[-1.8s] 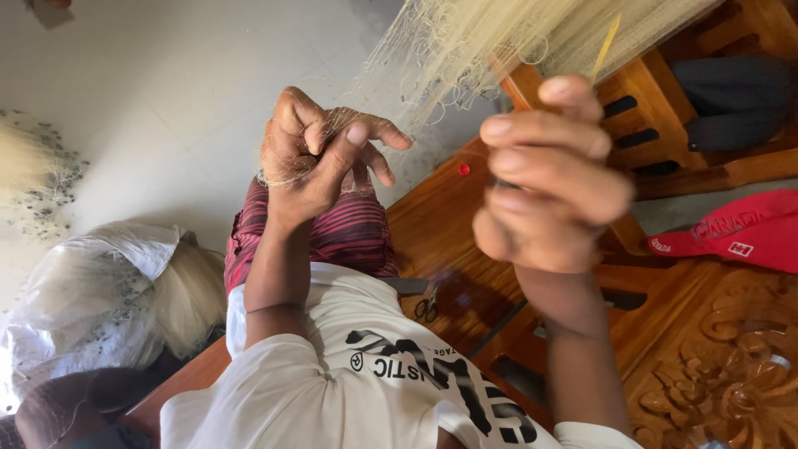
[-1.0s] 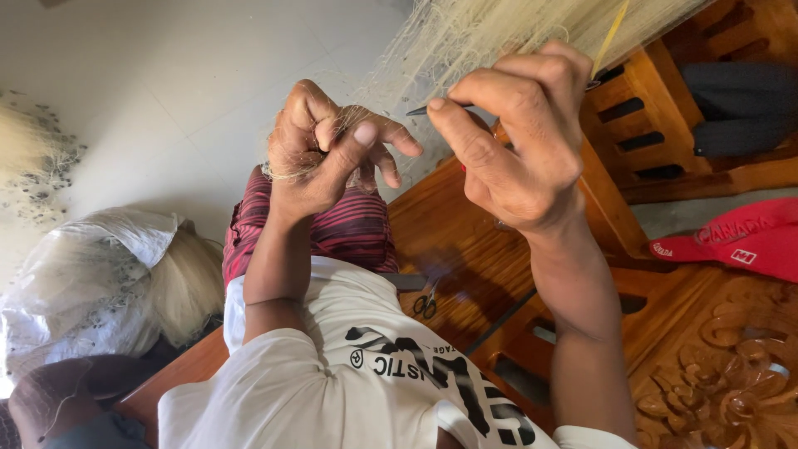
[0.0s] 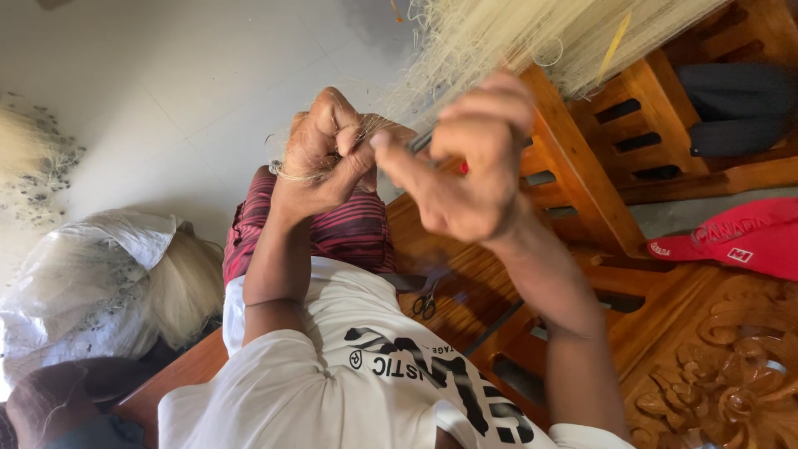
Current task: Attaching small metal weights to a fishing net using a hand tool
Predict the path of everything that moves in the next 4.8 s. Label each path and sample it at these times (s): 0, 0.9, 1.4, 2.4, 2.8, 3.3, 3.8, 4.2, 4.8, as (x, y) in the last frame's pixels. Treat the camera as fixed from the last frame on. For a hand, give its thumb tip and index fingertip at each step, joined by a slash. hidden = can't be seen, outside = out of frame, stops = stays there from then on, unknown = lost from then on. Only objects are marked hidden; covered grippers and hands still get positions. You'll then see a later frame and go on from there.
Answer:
black netting needle: (421, 141) (477, 163) (497, 125) (545, 74) (528, 104) (520, 97) (519, 90) (498, 83) (396, 128)
pale nylon fishing net with small weights: (418, 77) (430, 72) (415, 72) (420, 72) (411, 67) (419, 66) (421, 64) (419, 61) (424, 66)
left hand: (381, 136)/(345, 146) (399, 153)/(337, 140) (389, 127)/(337, 129) (390, 135)/(337, 135) (382, 125)/(330, 128) (384, 125)/(335, 127) (390, 129)/(343, 132) (390, 131)/(343, 131) (400, 141)/(352, 138)
right hand: (379, 144)/(411, 153) (434, 156)/(432, 150) (462, 128)/(453, 130) (507, 91)/(501, 100) (488, 109)/(485, 95) (510, 86)/(485, 80) (508, 70)/(485, 76) (499, 66)/(474, 80) (419, 127)/(410, 104)

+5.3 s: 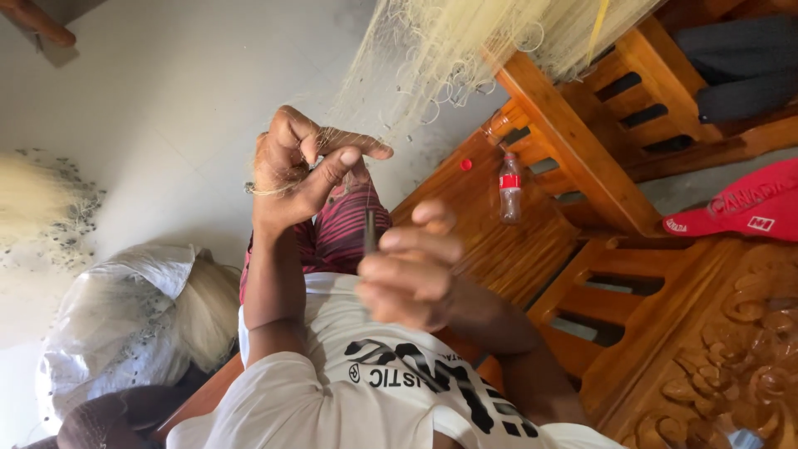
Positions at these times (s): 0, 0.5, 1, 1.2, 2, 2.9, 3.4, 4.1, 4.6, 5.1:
black netting needle: (370, 239) (399, 156) (410, 135) (395, 144) (384, 131) (381, 137) (381, 136) (370, 138) (342, 151) (394, 103)
pale nylon fishing net with small weights: (384, 77) (381, 77) (379, 82) (377, 82) (367, 76) (366, 77) (364, 79) (356, 78) (391, 36) outside
left hand: (354, 147)/(307, 154) (370, 151)/(330, 162) (363, 151)/(330, 164) (365, 153)/(326, 165) (360, 148)/(320, 163) (357, 152)/(313, 166) (347, 152)/(311, 167) (343, 147)/(305, 162) (342, 127)/(322, 130) (285, 33)/(247, 47)
right hand: (375, 302)/(365, 294) (393, 158)/(402, 135) (406, 145)/(413, 123) (397, 152)/(403, 135) (387, 136)/(392, 123) (385, 143)/(390, 128) (382, 139)/(387, 124) (375, 147)/(376, 129) (345, 169)/(354, 155) (398, 117)/(402, 89)

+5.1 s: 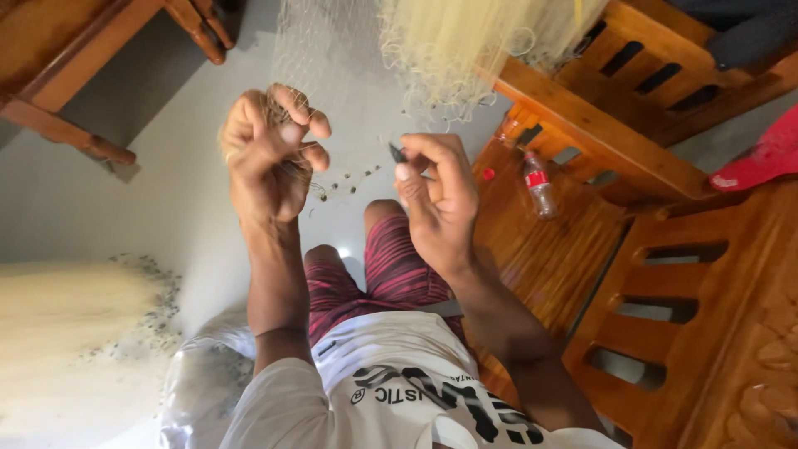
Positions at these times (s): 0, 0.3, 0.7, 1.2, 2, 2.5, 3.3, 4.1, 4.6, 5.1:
black netting needle: (398, 156) (418, 199) (395, 199) (370, 198) (330, 165) (315, 173) (478, 200) (604, 209) (329, 349) (332, 344)
pale nylon fishing net with small weights: (327, 69) (311, 86) (328, 85) (333, 83) (316, 97) (318, 105) (279, 116) (291, 119) (299, 126) (292, 117)
left hand: (299, 127)/(273, 146) (282, 171)/(259, 184) (301, 197)/(259, 195) (329, 172)/(268, 186) (321, 178)/(260, 193) (321, 183)/(261, 195) (276, 192)/(215, 199) (287, 190)/(225, 199) (274, 199)/(228, 208) (261, 206)/(218, 216)
right hand: (404, 167)/(402, 143) (428, 201)/(424, 170) (282, 272)/(268, 258) (390, 179)/(381, 164) (335, 166)/(334, 156) (313, 179)/(311, 164) (477, 211)/(474, 197) (611, 230)/(597, 203) (325, 363)/(282, 346) (330, 349)/(299, 341)

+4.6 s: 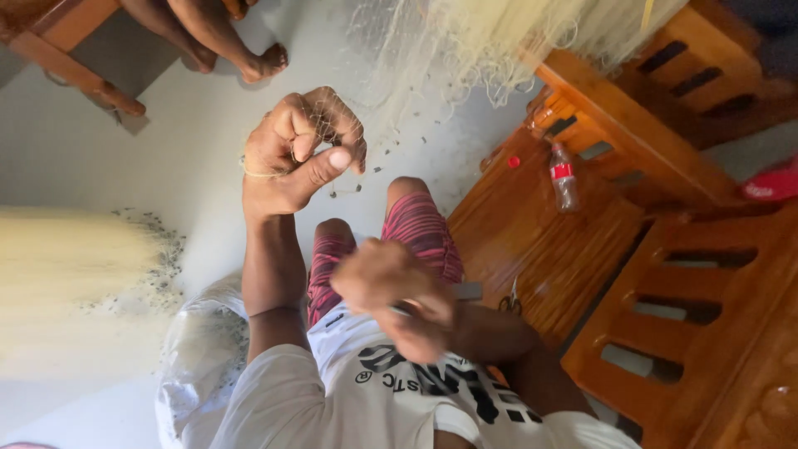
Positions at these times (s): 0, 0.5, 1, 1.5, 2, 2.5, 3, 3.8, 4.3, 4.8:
black netting needle: (405, 308) (389, 307) (397, 290) (383, 321) (381, 229) (378, 118) (373, 119) (372, 129) (439, 171) hidden
pale nylon fishing net with small weights: (384, 72) (374, 63) (375, 82) (373, 68) (361, 33) (357, 47) (355, 48) (371, 56) (362, 60) (341, 64)
left hand: (347, 150)/(298, 155) (330, 156)/(283, 162) (342, 176)/(291, 189) (338, 173)/(297, 181) (325, 161)/(269, 167) (320, 150)/(280, 160) (324, 144)/(281, 158) (346, 134)/(299, 147) (330, 138)/(273, 150) (308, 143)/(253, 144)
right hand: (399, 322)/(357, 301) (387, 312)/(355, 300) (398, 292)/(371, 284) (378, 321)/(347, 319) (398, 279)/(359, 294) (387, 118)/(378, 110) (378, 117)/(370, 114) (372, 191)/(353, 155) (461, 192)/(456, 170) (382, 193)/(370, 189)

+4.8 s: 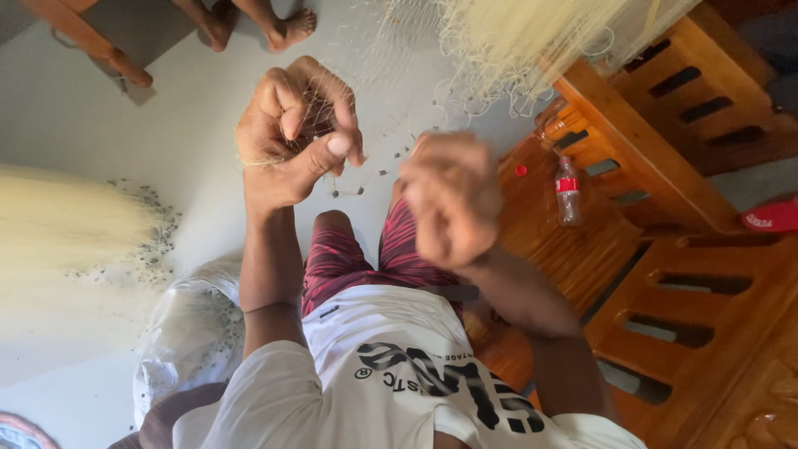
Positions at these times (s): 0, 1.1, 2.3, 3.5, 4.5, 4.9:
black netting needle: hidden (392, 107) (463, 194) (691, 226) (354, 144) (339, 135)
pale nylon fishing net with small weights: (389, 56) (356, 57) (393, 63) (403, 78) (397, 39) (378, 22)
left hand: (346, 133)/(290, 128) (352, 120)/(268, 124) (387, 127)/(314, 124) (383, 136)/(308, 165) (363, 154)/(309, 128) (338, 138)/(278, 117)
right hand: (418, 190)/(405, 185) (407, 114)/(395, 93) (466, 211)/(474, 210) outside (370, 164)/(371, 143) (508, 211)/(512, 206)

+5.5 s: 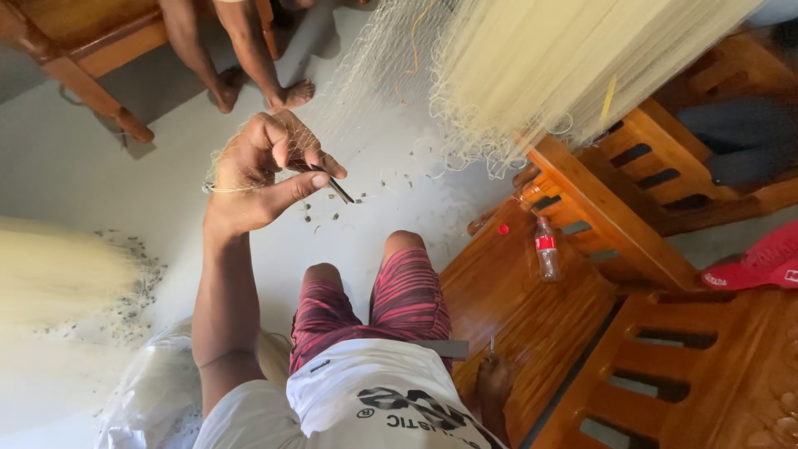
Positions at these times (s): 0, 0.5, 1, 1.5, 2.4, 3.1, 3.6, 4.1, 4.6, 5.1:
black netting needle: (327, 181) (358, 183) (360, 198) (353, 219) (339, 227) (339, 228) (330, 211) (345, 195) (361, 213) (463, 283)
small black-handled scissors: (491, 355) (488, 358) (478, 324) (488, 264) (375, 259) (393, 223) (507, 236) (495, 353) (497, 357) (501, 364)
pale nylon fishing net with small weights: (374, 72) (394, 83) (393, 93) (384, 110) (377, 111) (375, 111) (363, 111) (358, 126) (342, 134) (331, 130)
left hand: (325, 179)/(277, 166) (353, 181)/(307, 165) (352, 193)/(305, 178) (345, 216)/(293, 201) (336, 219)/(284, 207) (333, 220)/(282, 205) (321, 207)/(267, 195) (336, 187)/(286, 176) (358, 204)/(313, 200) (247, 223)/(281, 207)
right hand: (487, 359)/(490, 359) (486, 364)/(492, 360) (480, 326)/(480, 317) (436, 206)/(448, 168) (411, 181)/(412, 156) (418, 185)/(418, 158) (500, 238)/(517, 219) (495, 352)/(500, 363) (349, 215)/(368, 196) (453, 283)/(461, 277)

